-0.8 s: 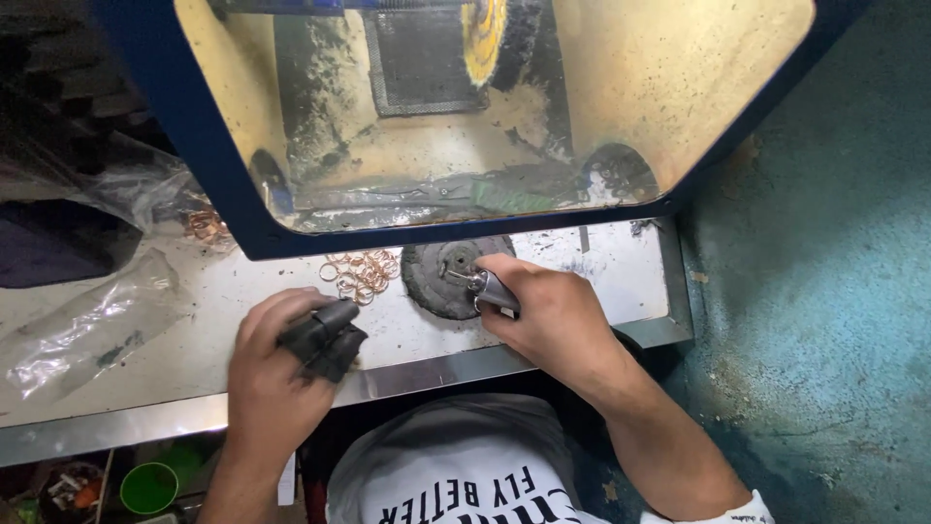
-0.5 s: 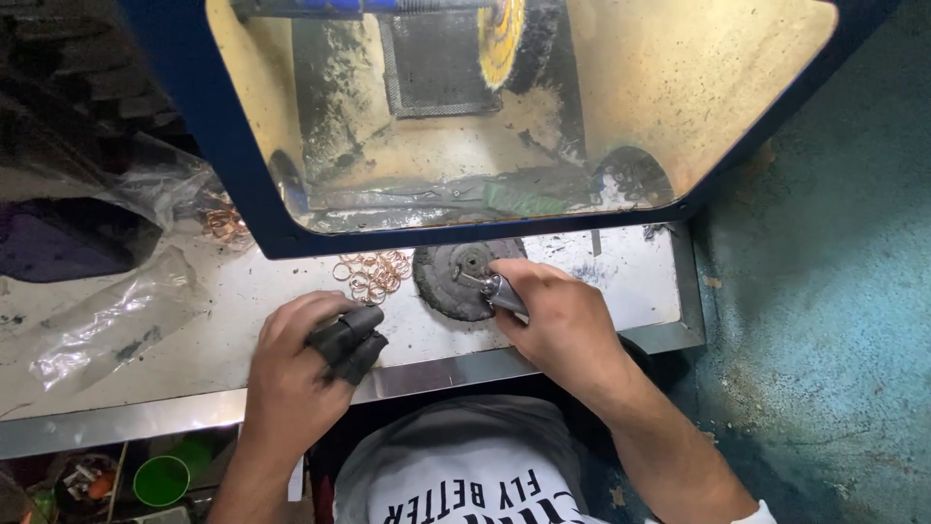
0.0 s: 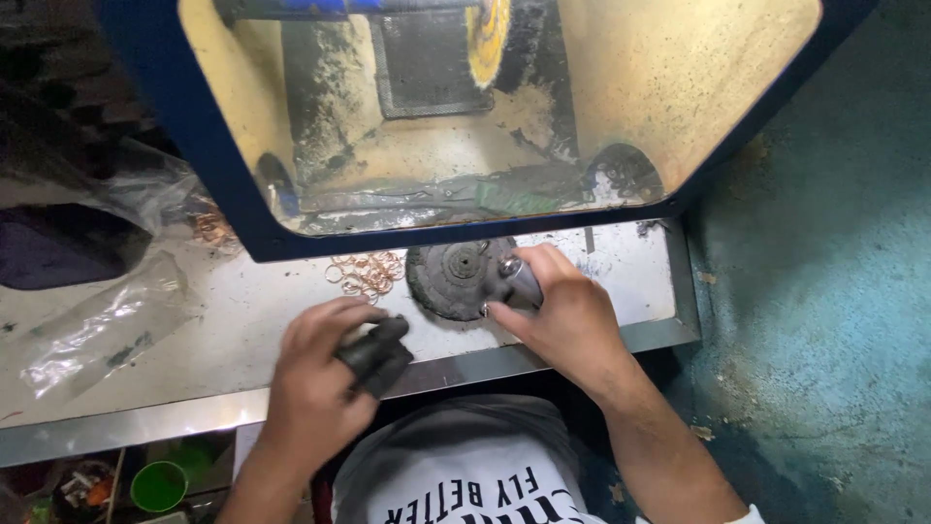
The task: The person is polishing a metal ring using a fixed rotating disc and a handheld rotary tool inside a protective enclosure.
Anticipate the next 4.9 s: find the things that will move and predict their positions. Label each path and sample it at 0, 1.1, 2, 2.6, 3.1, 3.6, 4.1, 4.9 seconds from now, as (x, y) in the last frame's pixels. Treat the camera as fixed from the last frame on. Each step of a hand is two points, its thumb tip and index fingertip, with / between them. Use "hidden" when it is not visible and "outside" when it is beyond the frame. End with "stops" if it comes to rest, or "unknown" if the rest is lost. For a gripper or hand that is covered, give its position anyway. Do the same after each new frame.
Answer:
grey handheld rotary tool: (522, 282) (547, 276) (569, 250) (552, 304) (537, 309) stops
left hand: (393, 360)/(381, 319) (469, 324)/(468, 316) (482, 331)/(474, 310) (467, 327)/(473, 316) (455, 338)/(466, 320) (459, 337)/(484, 306) (458, 335)/(490, 297) (456, 336)/(491, 294)
right hand: (497, 309)/(509, 265) (495, 314)/(544, 247) (542, 246)/(569, 224) (525, 319)/(550, 286) (524, 318)/(535, 289) stops

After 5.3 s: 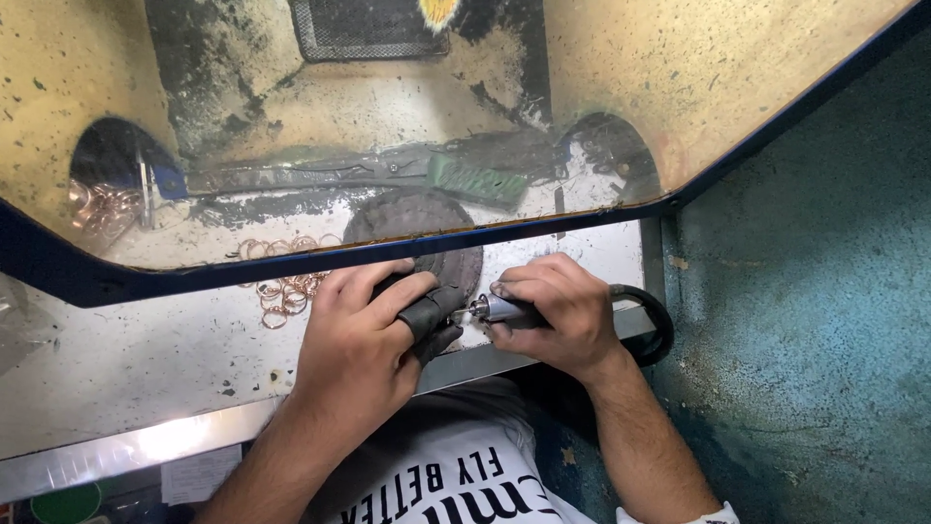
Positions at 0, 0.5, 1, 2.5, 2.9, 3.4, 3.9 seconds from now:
grey handheld rotary tool: (503, 310) (502, 309) (503, 310) (559, 283) stops
left hand: (419, 338)/(443, 304) (414, 338)/(450, 299) (407, 346)/(434, 309) (444, 331)/(425, 308) (436, 334)/(419, 331) (444, 336)/(426, 307) (431, 345)/(413, 296)
right hand: (484, 320)/(502, 286) (484, 321)/(501, 288) (485, 320)/(500, 291) (544, 278)/(567, 268) stops

